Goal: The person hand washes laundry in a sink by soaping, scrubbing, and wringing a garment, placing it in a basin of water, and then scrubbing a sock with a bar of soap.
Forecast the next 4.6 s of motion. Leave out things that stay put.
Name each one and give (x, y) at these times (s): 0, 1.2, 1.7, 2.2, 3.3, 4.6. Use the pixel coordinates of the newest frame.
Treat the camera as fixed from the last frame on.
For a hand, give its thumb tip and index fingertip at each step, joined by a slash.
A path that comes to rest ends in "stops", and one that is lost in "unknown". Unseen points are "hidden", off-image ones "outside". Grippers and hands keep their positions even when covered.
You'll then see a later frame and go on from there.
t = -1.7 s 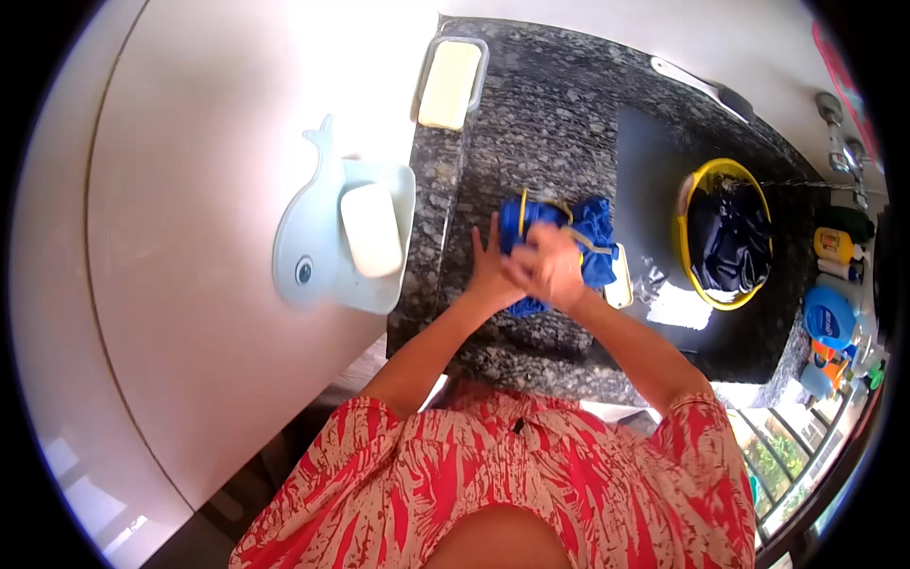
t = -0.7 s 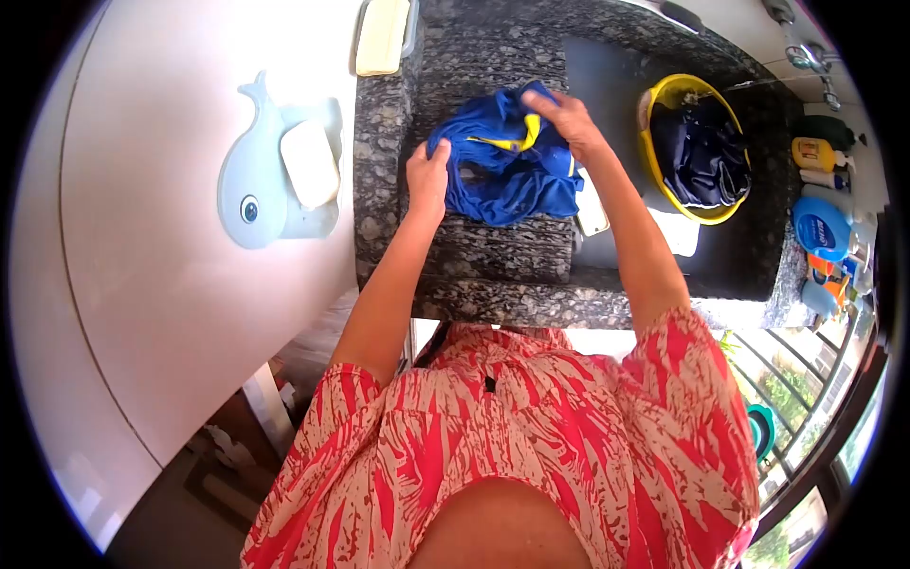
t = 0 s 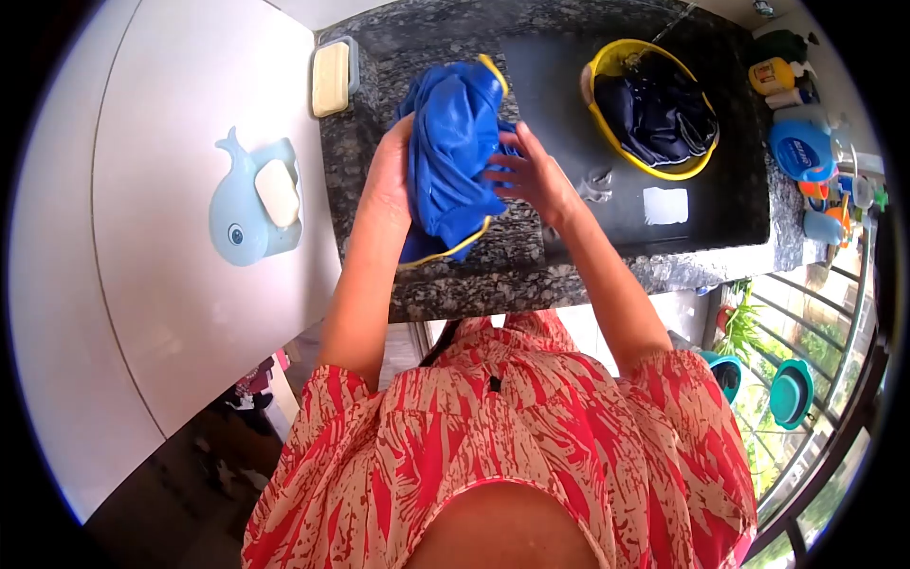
blue polo shirt with yellow trim: (455, 156) (450, 172) (433, 169) (428, 208) (427, 175) (434, 190)
left hand: (417, 109)/(454, 111) (465, 183)/(420, 163) (423, 166)/(408, 149) (406, 148)/(403, 153) (411, 114)/(403, 115) (412, 109)/(409, 115)
right hand: (520, 126)/(493, 145) (425, 95)/(423, 91) (397, 97)/(406, 89) (413, 146)/(417, 141) (419, 104)/(423, 107) (427, 120)/(432, 123)

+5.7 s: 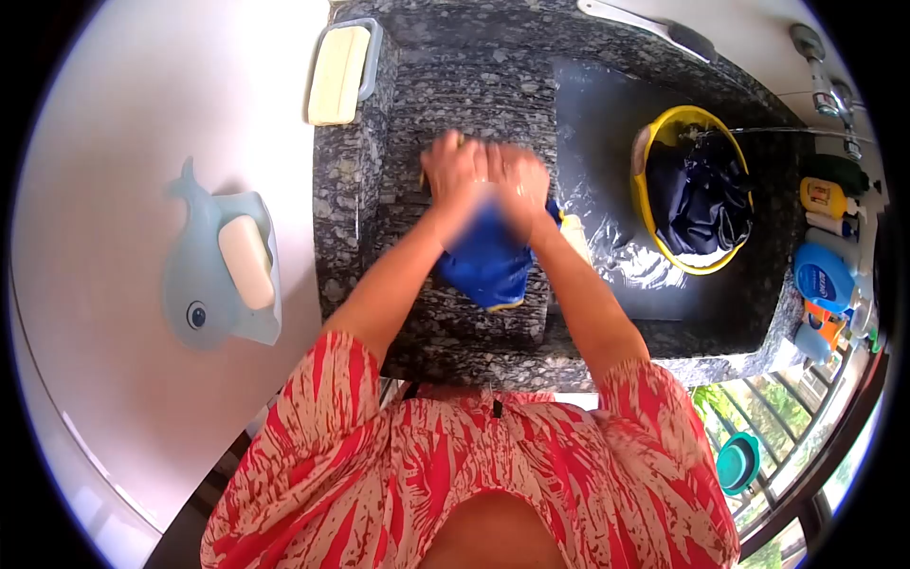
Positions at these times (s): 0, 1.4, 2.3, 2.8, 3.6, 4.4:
blue polo shirt with yellow trim: (491, 253) (489, 254) (500, 260) (558, 362) (631, 377) (590, 217)
left hand: (482, 156)/(479, 155) (477, 243)/(468, 232) (439, 202)/(434, 213) (418, 213)/(481, 261) unknown
right hand: (491, 155)/(496, 164) (490, 241)/(494, 220) (528, 272)/(518, 221) (833, 376)/(873, 307) unknown

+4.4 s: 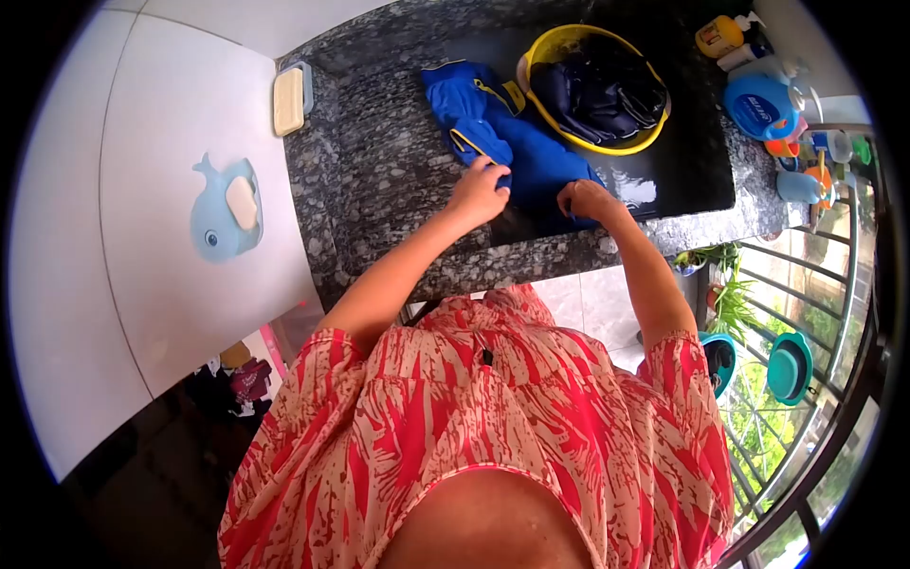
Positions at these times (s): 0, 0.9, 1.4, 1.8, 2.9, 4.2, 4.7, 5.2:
blue polo shirt with yellow trim: (509, 142) (531, 141) (524, 124) (497, 106) (423, 99) (423, 172) (431, 177) (441, 171)
left hand: (505, 189)/(504, 169) (526, 154)/(523, 122) (536, 156)/(529, 160) (486, 87)/(496, 92) (405, 115)/(406, 102) (416, 120)/(410, 124) (416, 150)/(415, 150) (420, 125)/(418, 131)
right hand: (571, 208)/(565, 213) (604, 180)/(606, 183) (556, 192)/(570, 190) (559, 124)/(547, 142) (444, 36)/(436, 42) (413, 120)/(427, 133) (420, 149)/(427, 144) (427, 119)/(436, 130)

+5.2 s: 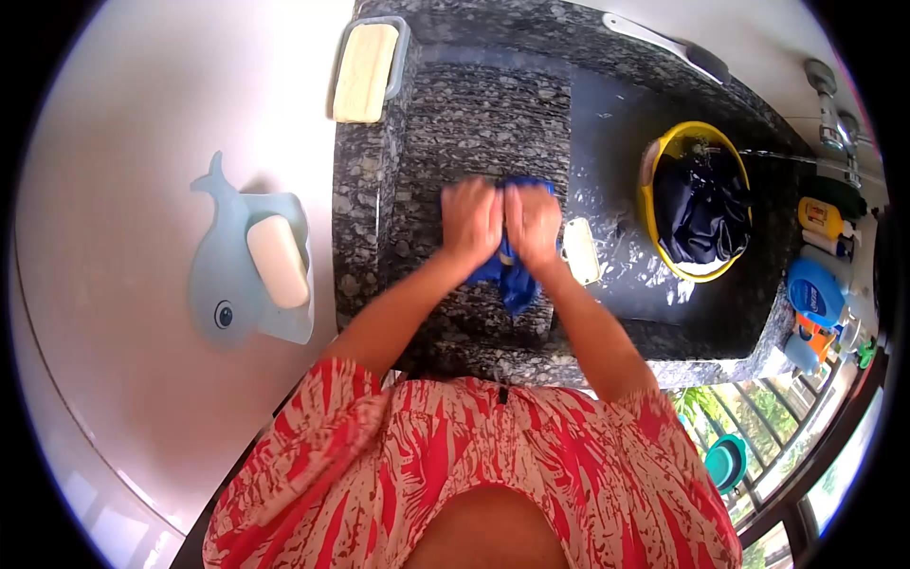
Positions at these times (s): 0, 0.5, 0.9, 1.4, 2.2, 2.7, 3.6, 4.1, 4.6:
blue polo shirt with yellow trim: (509, 256) (506, 235) (507, 237) (494, 263) (507, 260) (507, 232) (669, 394) (543, 241) (558, 285)
left hand: (498, 195)/(493, 199) (510, 244)/(497, 235) (506, 191)/(494, 196) (499, 209)/(484, 205) (505, 224)/(497, 224) (454, 170)/(488, 197) (537, 359)/(697, 404) (490, 225)/(492, 230) (545, 308)/(544, 299)
right hand: (508, 191)/(511, 200) (513, 244)/(517, 222) (513, 192)/(518, 193) (503, 259)/(501, 231) (514, 216)/(513, 216) (591, 208)/(565, 212) (761, 371)/(770, 369) (554, 306)/(562, 278) (576, 301)/(590, 277)

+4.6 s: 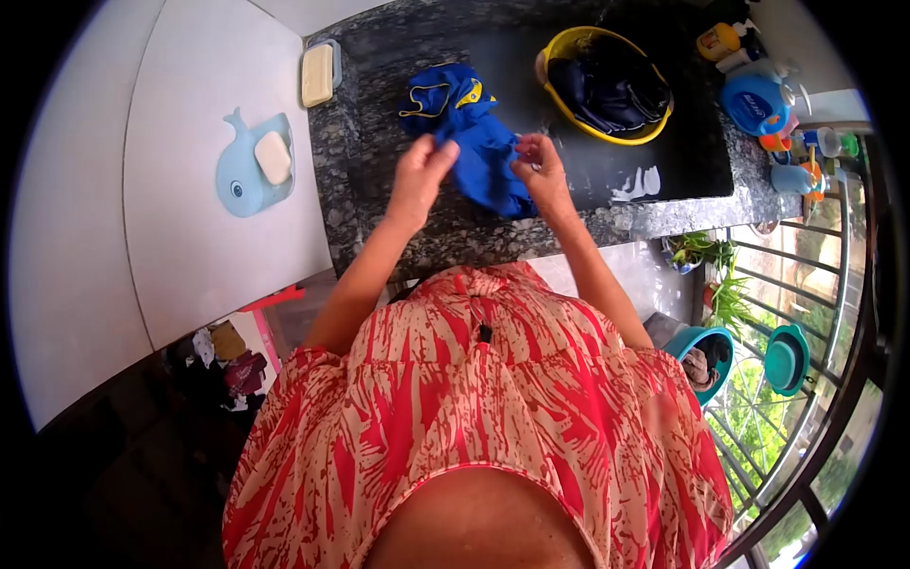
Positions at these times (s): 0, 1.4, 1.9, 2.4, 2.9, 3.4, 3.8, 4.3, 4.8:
blue polo shirt with yellow trim: (472, 142) (422, 100) (427, 66) (434, 19) (418, 123) (411, 118) (406, 113) (394, 133) (391, 131)
cream scrub brush with blue bristles: (513, 161) (513, 161) (513, 161) (513, 161) (513, 161) (513, 161) (493, 187) (559, 191) (406, 112)
left hand: (455, 146)/(457, 147) (288, 2)/outside unknown
right hand: (506, 168)/(510, 144) (513, 169)/(530, 140) unknown

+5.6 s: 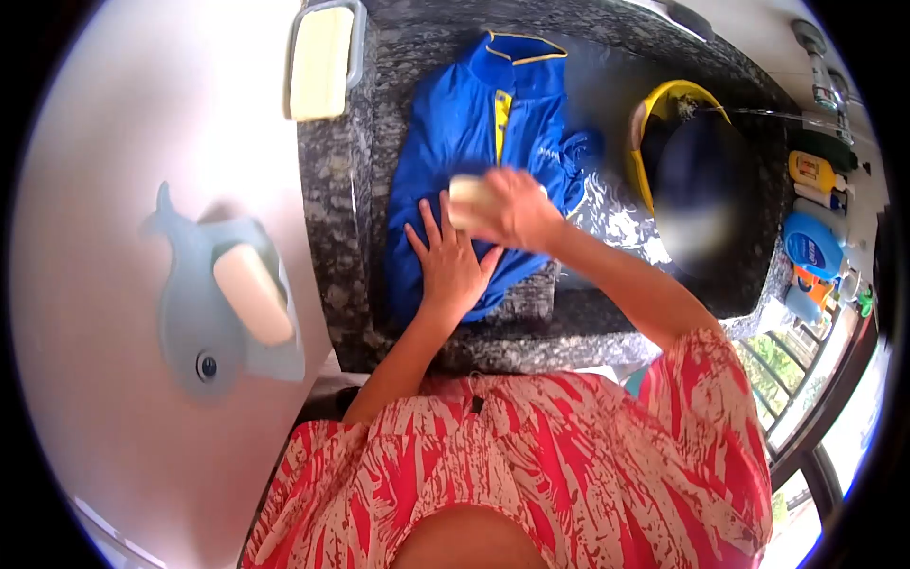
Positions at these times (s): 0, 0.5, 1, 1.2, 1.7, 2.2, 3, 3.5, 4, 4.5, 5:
blue polo shirt with yellow trim: (476, 164) (468, 164) (488, 161) (489, 160) (484, 155) (502, 181) (538, 218) (582, 146) (555, 207) (512, 183) (504, 193)
cream scrub brush with blue bristles: (476, 203) (493, 163) (605, 92) (534, 108) (487, 172) (611, 92) (629, 306) (614, 357) (775, 257) (718, 374) (718, 374)
left hand: (495, 250)/(455, 205) (495, 248)/(458, 202) (492, 242)/(456, 199) (494, 242)/(458, 198) (494, 241)/(460, 198) (473, 182)/(460, 167) (557, 121)/(563, 117) unknown
right hand: (474, 185)/(461, 153) (485, 164)/(469, 142) (577, 84)/(597, 71) (515, 135)/(524, 101) (477, 178)/(474, 150) (581, 72)/(595, 63) (582, 266)/(575, 233) (551, 298)/(549, 217) (677, 94)/(700, 73) (604, 250)/(605, 229) (617, 189)/(617, 177)

